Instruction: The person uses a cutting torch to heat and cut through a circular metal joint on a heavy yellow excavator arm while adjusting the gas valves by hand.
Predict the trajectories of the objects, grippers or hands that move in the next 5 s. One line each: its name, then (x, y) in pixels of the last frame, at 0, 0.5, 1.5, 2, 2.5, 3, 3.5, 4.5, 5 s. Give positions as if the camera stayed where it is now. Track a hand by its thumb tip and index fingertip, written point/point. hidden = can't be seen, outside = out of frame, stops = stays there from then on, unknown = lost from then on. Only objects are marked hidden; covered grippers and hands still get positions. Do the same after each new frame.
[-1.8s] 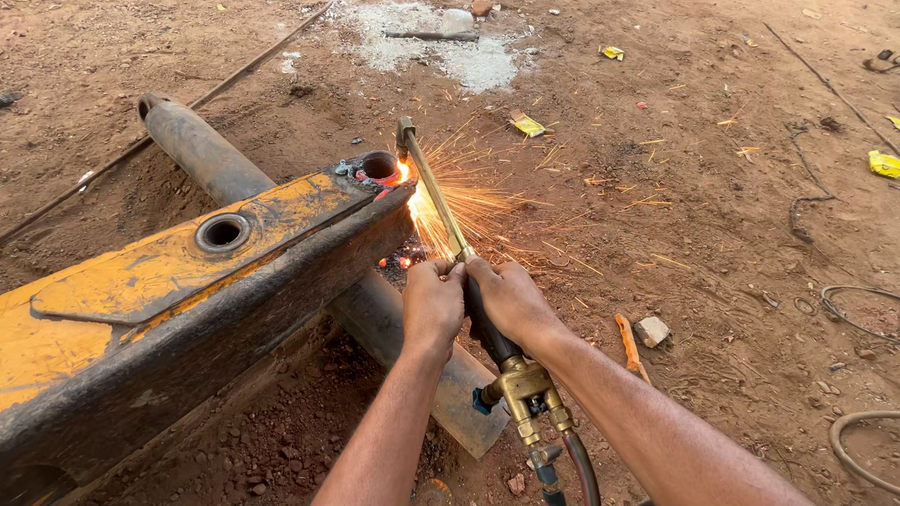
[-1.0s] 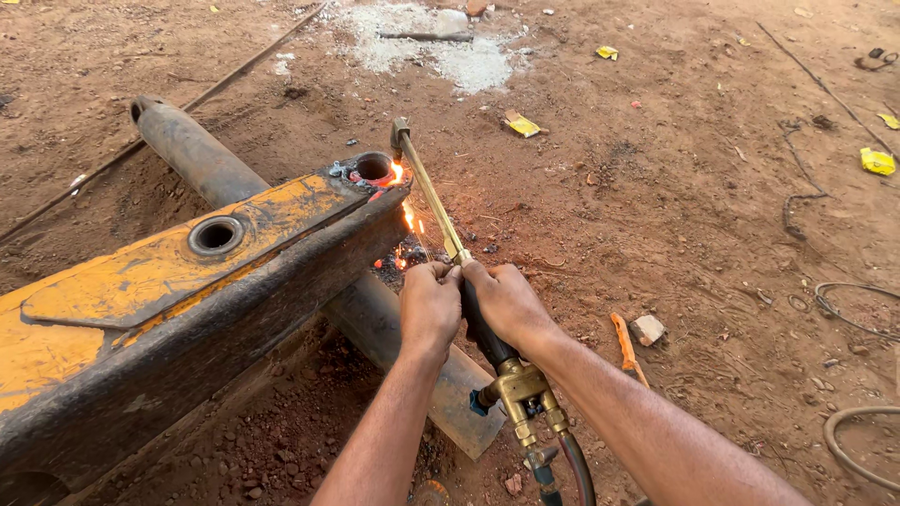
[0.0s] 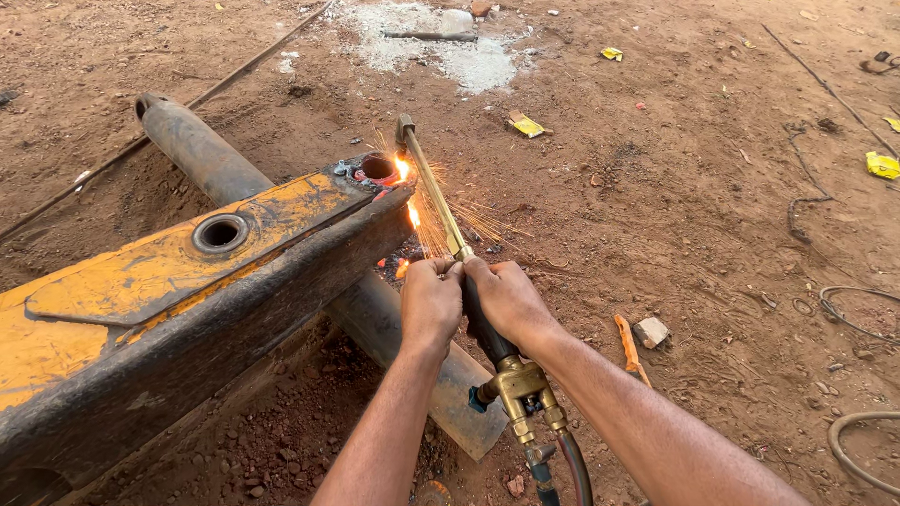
left hand: (460, 262)/(465, 279) (458, 262)/(464, 278) (461, 258)/(465, 279) (460, 257)/(464, 276) (460, 256)/(463, 275) (457, 257)/(459, 270) (454, 256)/(448, 262) stops

